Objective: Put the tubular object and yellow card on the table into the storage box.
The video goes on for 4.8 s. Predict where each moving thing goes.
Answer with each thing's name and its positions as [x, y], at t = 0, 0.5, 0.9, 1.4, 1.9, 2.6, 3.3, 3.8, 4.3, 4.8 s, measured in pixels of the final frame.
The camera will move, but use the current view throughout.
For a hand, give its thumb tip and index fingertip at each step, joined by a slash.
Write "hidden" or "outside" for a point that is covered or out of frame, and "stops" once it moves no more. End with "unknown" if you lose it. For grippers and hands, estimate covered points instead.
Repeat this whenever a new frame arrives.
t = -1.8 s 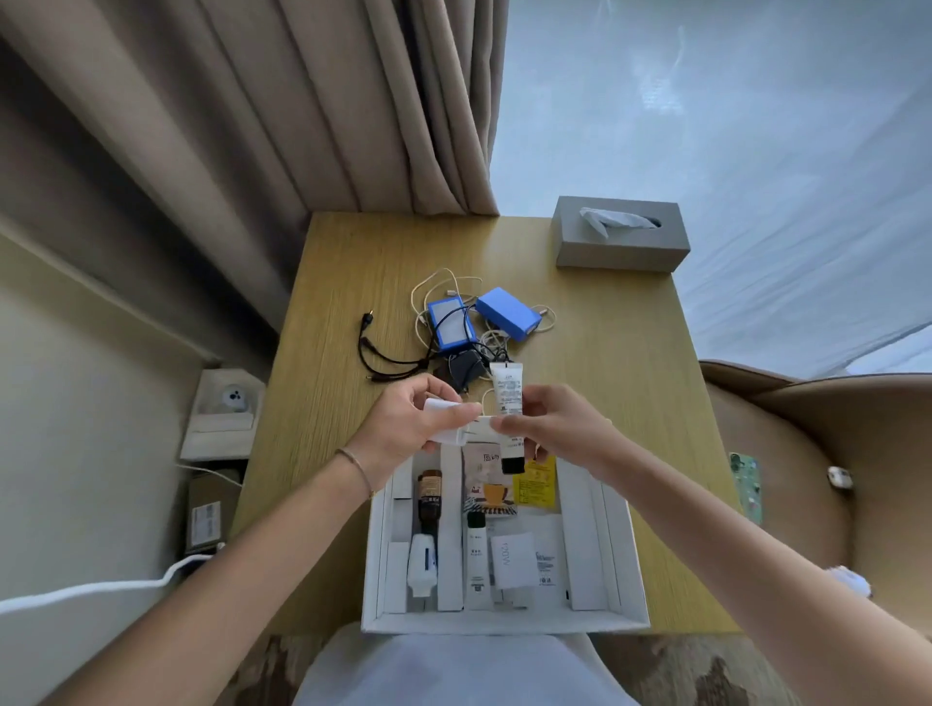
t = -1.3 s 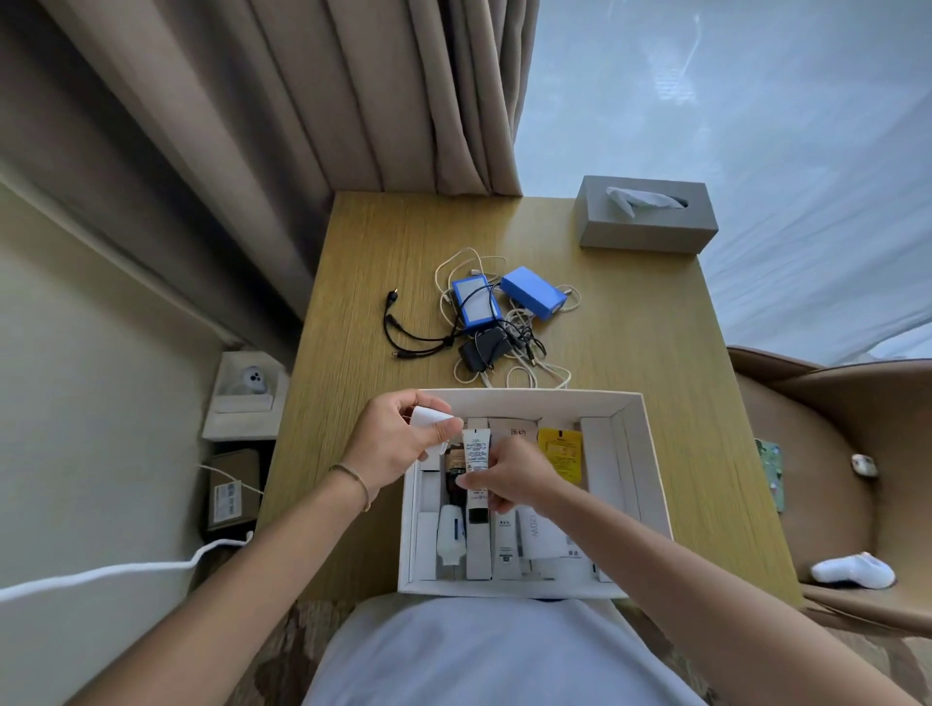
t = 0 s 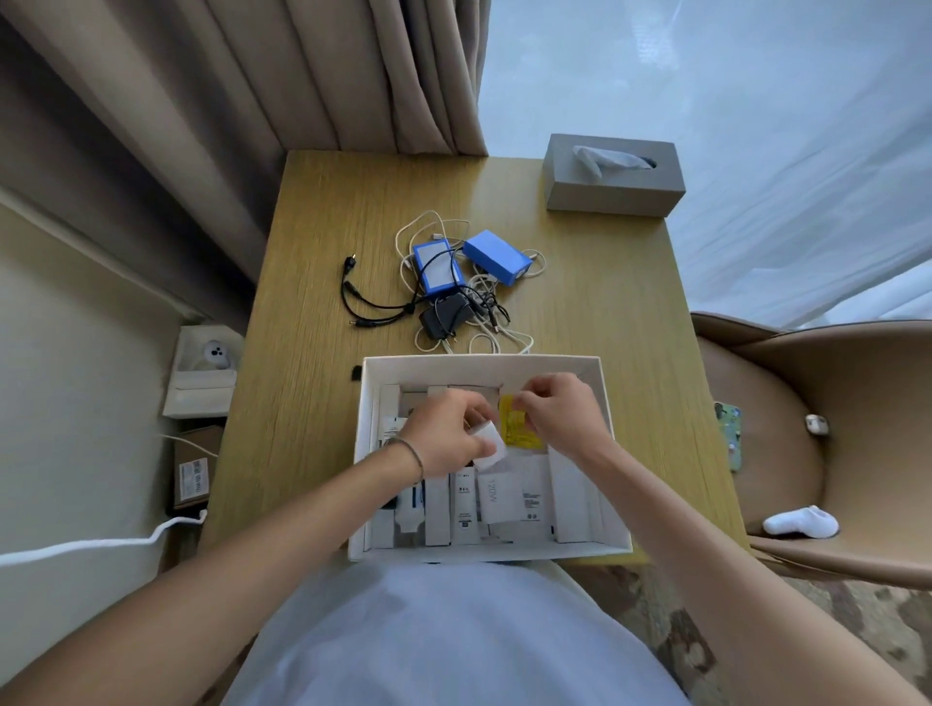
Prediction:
small white charger cube: [488, 445] [506, 472] [520, 491] [535, 514] stops
black power adapter with cord: [444, 314] [444, 314] [444, 314] [444, 314] [453, 309] [442, 293] [471, 414] [514, 450] [522, 452] [524, 454]
left hand: [494, 446]/[499, 421] [545, 506]/[546, 486] [541, 487]/[543, 479] [497, 335]/[505, 333] [463, 324]/[439, 296] [464, 304]/[449, 286] [493, 409]/[482, 381] [537, 437]/[506, 417] [532, 421]/[515, 411] [481, 279]/[485, 278]
right hand: [522, 400]/[519, 415] [548, 402]/[544, 415] [543, 397]/[539, 408] [529, 307]/[520, 315] [516, 295]/[505, 296] [526, 287]/[512, 261] [527, 371]/[513, 346] [579, 385]/[570, 361] [569, 369]/[552, 351] [525, 254]/[506, 245]

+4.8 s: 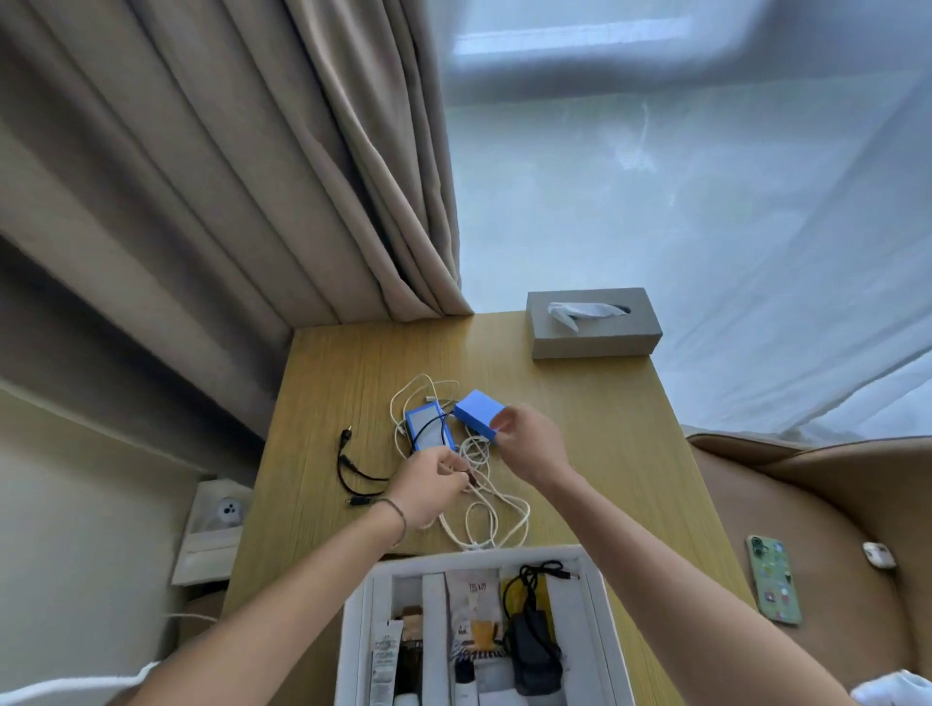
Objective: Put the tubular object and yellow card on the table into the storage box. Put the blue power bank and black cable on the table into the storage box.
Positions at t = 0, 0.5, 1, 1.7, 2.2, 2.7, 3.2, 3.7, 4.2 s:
plain blue power bank with black cable: [481, 412] [469, 409] [465, 404] [466, 562] [457, 644] [465, 626] stops
left hand: [464, 474]/[469, 469] [424, 445]/[431, 436] [440, 422]/[439, 402] [341, 501]/[342, 552] [385, 634]/[397, 657] [408, 656]/[430, 677] [426, 670]/[433, 665] [434, 668]/[435, 681] [414, 608]/[408, 641]
right hand: [508, 435]/[490, 425] [473, 429]/[482, 404] [455, 435]/[469, 398] [458, 554]/[453, 521] [453, 607]/[469, 601] [465, 597]/[478, 590] [465, 596]/[490, 607] [469, 596]/[492, 605] [464, 565]/[472, 581]

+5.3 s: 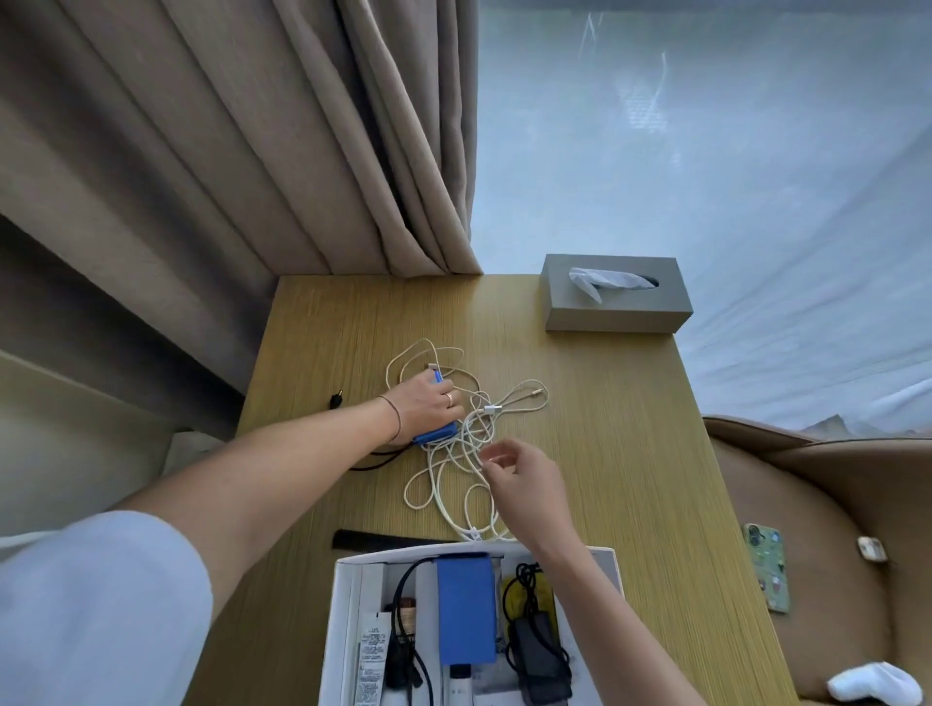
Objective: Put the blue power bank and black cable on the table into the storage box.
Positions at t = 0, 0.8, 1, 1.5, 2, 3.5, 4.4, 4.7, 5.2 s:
blue power bank with white label and black cable: [434, 413] [335, 395] [299, 446] [376, 699] outside outside stops
black comb: [390, 542] [390, 542] [390, 542] [390, 542] [390, 542] [349, 551] [350, 546] [467, 689] [498, 700]
left hand: [420, 415]/[449, 406] [362, 433]/[329, 386] [346, 432]/[305, 377] [417, 677]/[374, 615] [444, 703]/[435, 674] [351, 558]/[346, 536] [280, 578]/[270, 582] [391, 689]/outside [452, 634]/[448, 642]
right hand: [490, 457]/[478, 451] [408, 463]/[383, 488] [418, 474]/[405, 525] [511, 619]/[510, 651] [538, 623]/[515, 663] [449, 542]/[423, 540] [509, 528]/[485, 527] [519, 526]/[495, 523] [523, 486]/[498, 490]

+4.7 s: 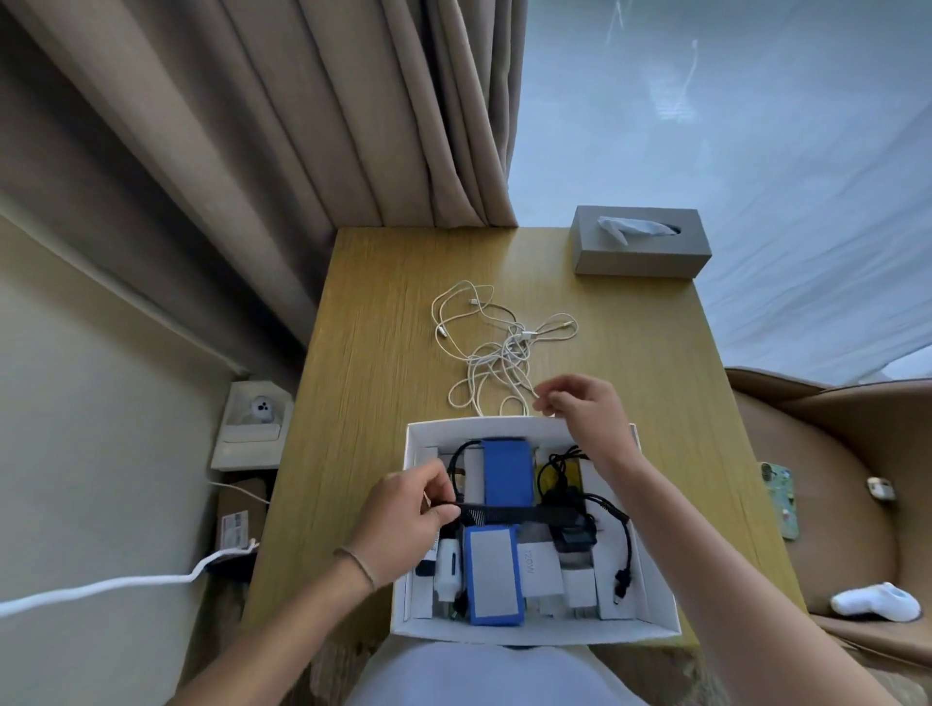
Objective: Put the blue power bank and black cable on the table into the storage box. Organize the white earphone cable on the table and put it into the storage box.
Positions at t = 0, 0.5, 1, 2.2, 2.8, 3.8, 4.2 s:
black comb: [513, 515] [534, 536] stops
long white cable: [499, 367] [499, 367] [512, 366] [507, 296] [486, 308] [520, 312] [524, 325]
left hand: [454, 506]/[449, 508] [503, 464]/[500, 473] [485, 346]/[488, 358] [511, 173]/[522, 209] [466, 247]/[449, 272] [518, 272]/[475, 311] [530, 282]/[501, 315]
right hand: [555, 399]/[536, 396] [557, 374]/[537, 376] [527, 362]/[518, 353] [523, 290]/[507, 290] [526, 316]/[516, 324] [521, 299]/[518, 314] [506, 341]/[518, 331]

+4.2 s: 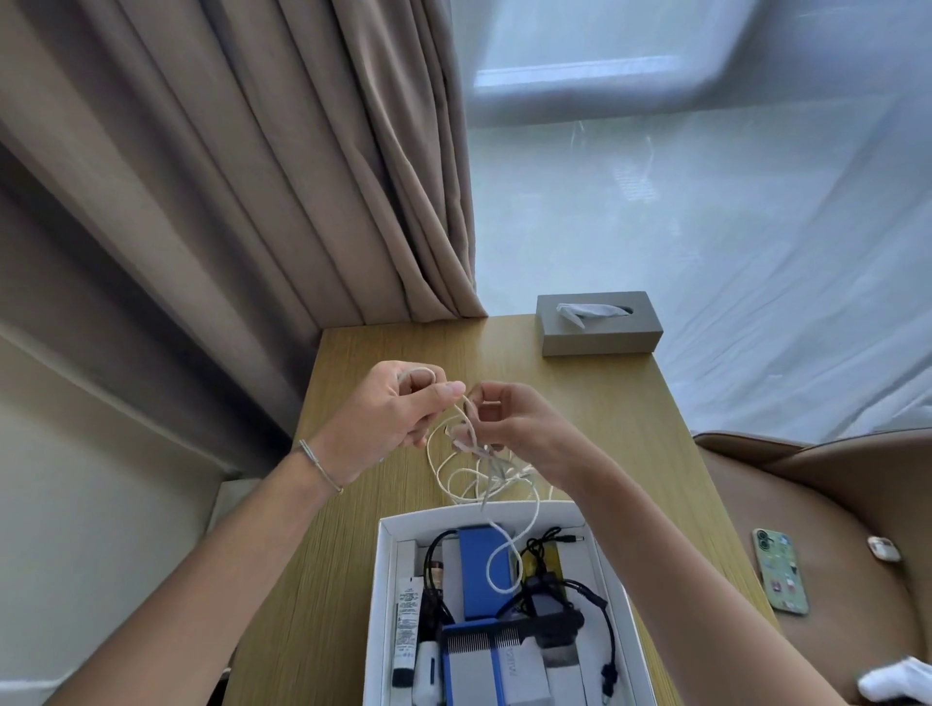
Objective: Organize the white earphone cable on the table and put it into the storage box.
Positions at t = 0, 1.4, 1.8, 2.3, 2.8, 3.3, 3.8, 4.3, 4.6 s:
long white cable: [466, 422] [329, 365] [380, 429] [365, 408] [355, 461] [402, 447] [322, 475] [460, 610] [457, 617]
left hand: [463, 386]/[434, 420] [215, 250]/[212, 287] [401, 367]/[407, 355] [324, 334]/[369, 380] [358, 398]/[365, 392] [421, 439]/[410, 481] [318, 408]/[303, 450] [444, 528]/[454, 574] [449, 540]/[463, 577]
right hand: [455, 436]/[465, 426] [440, 442]/[444, 465] [456, 400]/[448, 427] [453, 409]/[469, 448] [480, 441]/[495, 473] [441, 431]/[464, 473] [517, 462]/[512, 491] [491, 565]/[494, 597] [520, 606]/[519, 636]

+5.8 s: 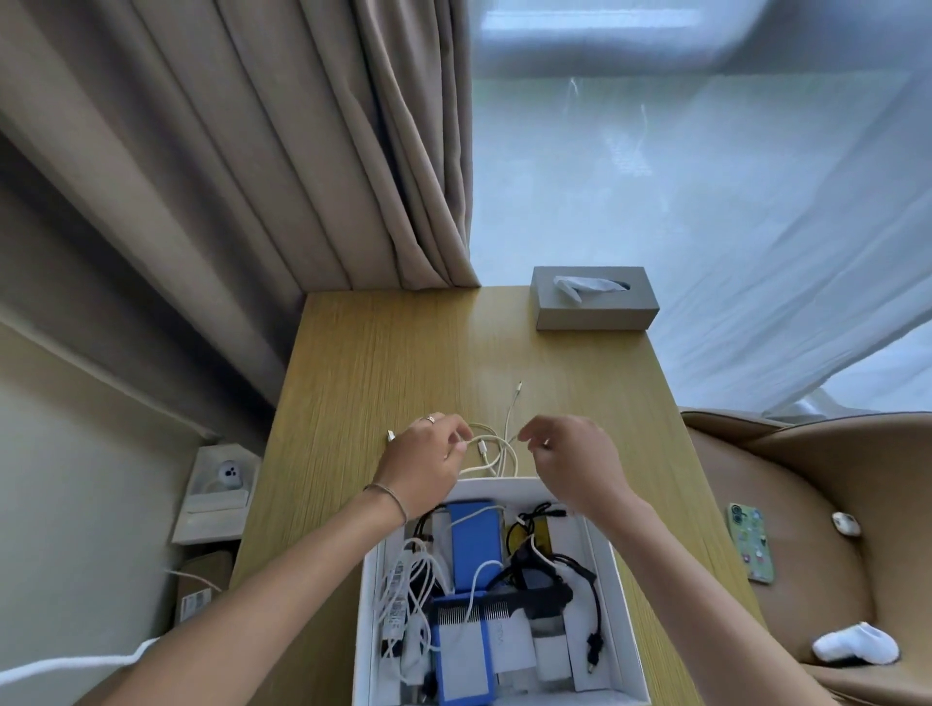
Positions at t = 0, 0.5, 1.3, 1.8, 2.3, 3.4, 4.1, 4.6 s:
white USB cable: [488, 454] [499, 455] [495, 450] [479, 344] [388, 353] [354, 368] [410, 454] [414, 533]
left hand: [460, 436]/[468, 437] [499, 432]/[511, 433] [507, 449]/[483, 449] [479, 272]/[486, 314] [311, 260]/[321, 292] [321, 322]/[338, 353] [378, 387]/[393, 396] [409, 474]/[410, 455]
right hand: [544, 440]/[517, 433] [547, 426]/[526, 426] [524, 447]/[505, 425] [450, 418]/[432, 405] [491, 380]/[484, 409] [529, 389]/[511, 404] [442, 481]/[470, 507] [580, 482]/[576, 481]

